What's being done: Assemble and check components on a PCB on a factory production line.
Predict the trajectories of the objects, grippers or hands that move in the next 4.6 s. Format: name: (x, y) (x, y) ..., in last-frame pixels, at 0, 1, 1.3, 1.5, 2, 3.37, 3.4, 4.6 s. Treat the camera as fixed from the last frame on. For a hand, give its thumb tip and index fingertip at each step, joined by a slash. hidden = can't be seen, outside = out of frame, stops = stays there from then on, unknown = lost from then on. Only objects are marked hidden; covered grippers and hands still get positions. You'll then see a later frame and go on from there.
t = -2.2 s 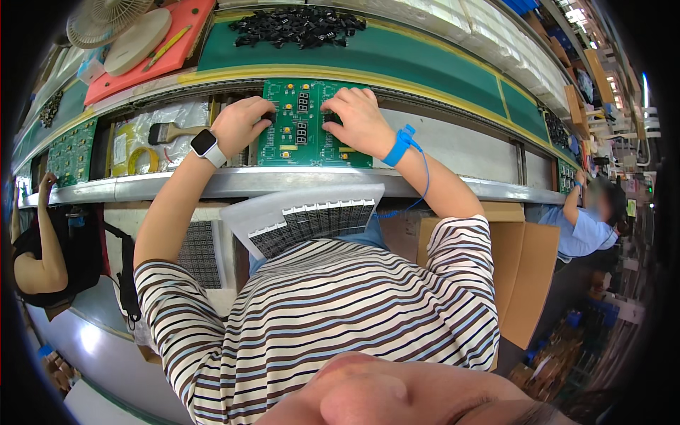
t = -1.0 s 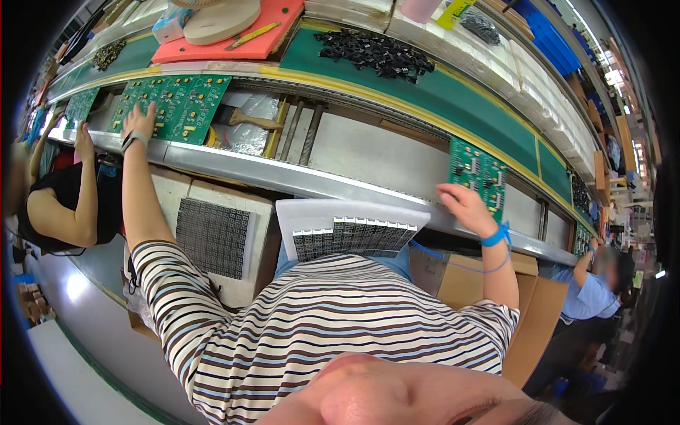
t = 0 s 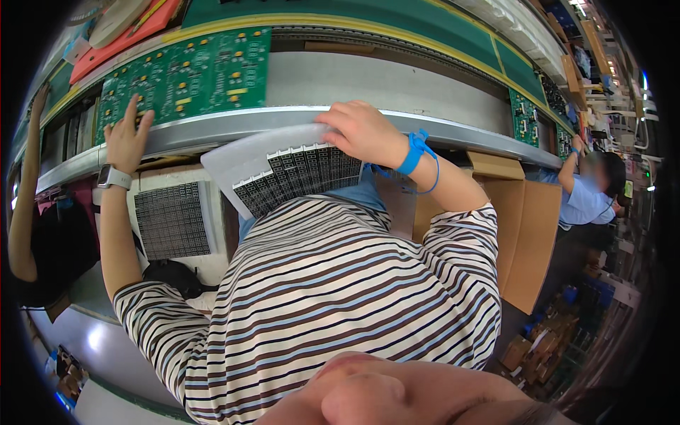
green circuit board panel: (221, 72) (265, 66) stops
green circuit board panel: (136, 96) (161, 83) stops
white foam sheet of seven-segment displays: (287, 173) (282, 178) (297, 190) (294, 192) (300, 194) (302, 179) (301, 180) (315, 179)
left hand: (149, 114)/(137, 95) (274, 179)/(288, 161) (279, 182)/(290, 164) (283, 185)/(290, 162) (311, 188)/(319, 153) (310, 161)/(305, 136) (310, 161)/(305, 136) (333, 162)/(335, 138)
right hand: (326, 140)/(320, 124) (349, 179)/(330, 147) (349, 181)/(324, 162) (345, 184)/(326, 168) (382, 176)/(352, 161) (356, 165)/(354, 152) (363, 163)/(364, 150) (356, 162)/(356, 142)

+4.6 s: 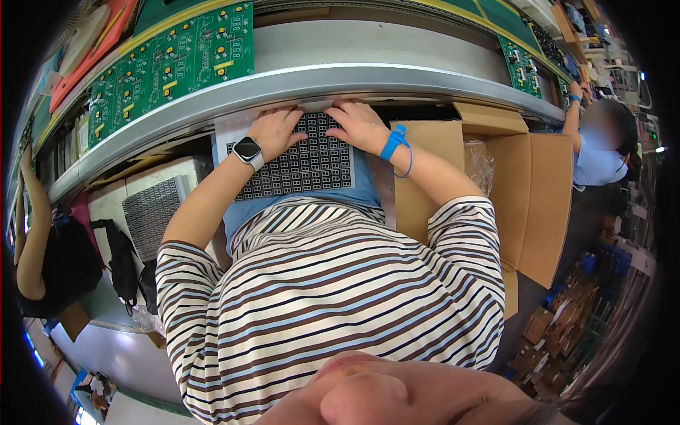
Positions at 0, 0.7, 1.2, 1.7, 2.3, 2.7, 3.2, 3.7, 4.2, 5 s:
three-digit seven-segment display: hidden hidden hidden hidden hidden (354, 131) (346, 129) (347, 126) (271, 107) (214, 53)
three-digit seven-segment display: hidden hidden hidden hidden hidden (347, 131) (340, 129) (341, 127) (268, 114) (216, 85)
three-digit seven-segment display: hidden hidden hidden hidden hidden (339, 131) (332, 128) (333, 127) (256, 117) (208, 79)
left hand: (304, 136)/(302, 110) (306, 137)/(305, 109) (192, 159)/(223, 151) unknown
right hand: (328, 132)/(325, 110) (325, 135)/(322, 114) (326, 134)/(323, 113) (333, 143)/(329, 113) (339, 143)/(334, 112) (342, 147)/(337, 120) (336, 145)/(331, 116) (337, 140)/(332, 113) (279, 133)/(252, 97) (241, 63)/(221, 39)

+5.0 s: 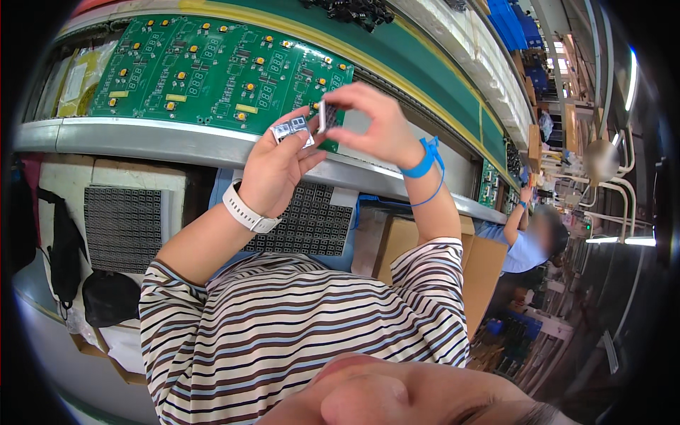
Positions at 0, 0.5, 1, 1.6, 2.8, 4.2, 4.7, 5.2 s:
three-digit seven-segment display: (326, 116) (345, 83) stops
three-digit seven-segment display: (295, 138) (297, 137) (293, 136) (322, 150) (342, 115) hidden (335, 119) (335, 119)
three-digit seven-segment display: (289, 126) (288, 124) (283, 117) (305, 135) (266, 119) (277, 111) (304, 63) (303, 63)
left hand: (302, 132)/(306, 109) (301, 124)/(306, 107) (288, 113)/(299, 100) (317, 133)/(324, 112) (270, 102)/(281, 89) (288, 110)/(296, 84) (261, 141)/(260, 103) (270, 143)/(262, 110)
right hand: (331, 134)/(326, 97) (344, 95)/(346, 75) (342, 107)/(344, 82) (320, 164)/(324, 128) (338, 128)/(342, 106) (283, 135)/(270, 100) (302, 73)/(303, 50) (300, 73)/(304, 52)

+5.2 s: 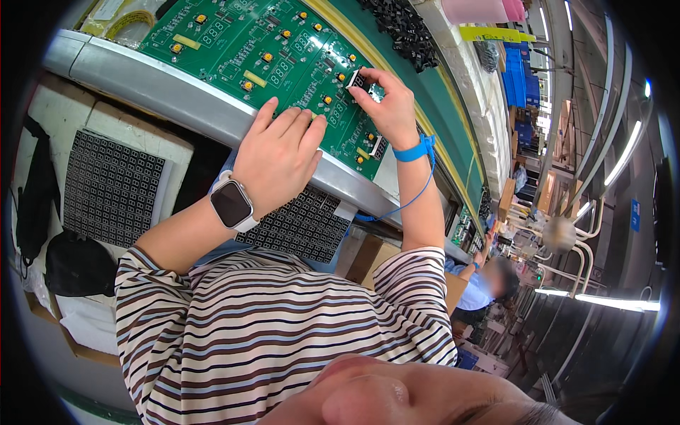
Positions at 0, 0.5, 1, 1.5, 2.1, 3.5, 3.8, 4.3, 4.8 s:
three-digit seven-segment display: (358, 82) (357, 81) (344, 80) (338, 73) (336, 73) (333, 75) (336, 75) (339, 77) (366, 91)
left hand: (315, 151)/(321, 118) (312, 151)/(318, 118) (332, 83)/(361, 69) (329, 78)/(345, 68) (330, 76)/(343, 68) (324, 74)/(341, 68) (327, 73)/(346, 69) (329, 79)/(343, 69) (302, 239)/(321, 229)
right hand: (353, 90)/(362, 72) (353, 92)/(359, 78) (338, 137)/(341, 126) (324, 137)/(331, 131) (320, 141)/(327, 132) (320, 142)/(329, 134) (321, 142)/(330, 135) (325, 144)/(334, 134) (319, 226)/(325, 207)

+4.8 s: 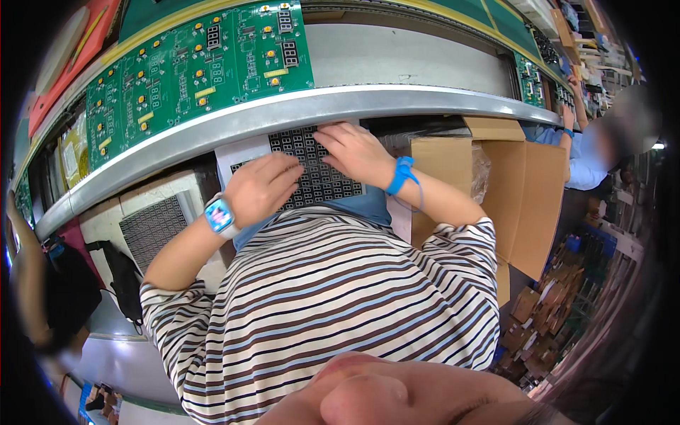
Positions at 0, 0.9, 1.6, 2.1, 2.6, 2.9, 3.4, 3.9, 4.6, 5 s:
green circuit board panel: (249, 55) (249, 55) (249, 55) (249, 55) (249, 55) (249, 55) (249, 55) (249, 55) (249, 55) (261, 50)
three-digit seven-segment display: hidden (251, 74) (252, 55) (255, 52) (249, 58) (232, 70) (226, 68) (229, 68) (300, 55) (300, 55)
left hand: (293, 192)/(302, 173) (301, 148)/(295, 123) (300, 166)/(290, 135) (300, 165)/(291, 134) (276, 168)/(274, 139) (227, 85)/(236, 47) (219, 81)/(227, 56) (219, 85)/(224, 58) (232, 182)/(215, 162) (148, 129)/(125, 110)
right hand: (324, 165)/(316, 144) (250, 93)/(242, 59) (245, 71)/(238, 51) (247, 69)/(242, 51) (250, 74)/(245, 52) (261, 98)/(253, 85) (249, 105)/(247, 91) (302, 174)/(297, 166) (310, 135)/(317, 116) (313, 136)/(321, 115)

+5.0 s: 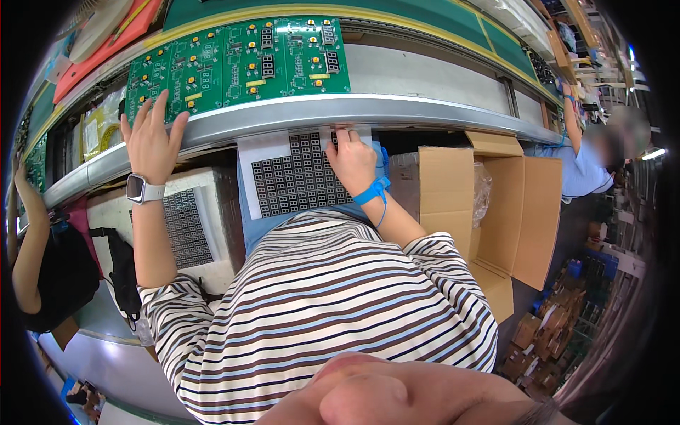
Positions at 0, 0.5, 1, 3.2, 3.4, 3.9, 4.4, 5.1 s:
green circuit board panel: (291, 58) (338, 57) stops
green circuit board panel: (178, 76) (222, 65) stops
three-digit seven-segment display: hidden hidden (348, 149) (286, 35) (285, 34) (286, 35) (288, 35) (266, 39)
left hand: (180, 112)/(161, 90) (246, 119)/(227, 81) (300, 172)/(300, 154) (276, 116)/(249, 86) (274, 116)/(249, 87) (274, 116)/(249, 89) (274, 115)/(249, 88) (265, 126)/(246, 99)
right hand: (329, 143)/(338, 124) (328, 145)/(341, 129) (338, 148)/(348, 131) (285, 44)/(281, 25) (284, 44)/(280, 24) (282, 46)/(283, 26) (285, 46)/(285, 27) (293, 58)/(287, 33)

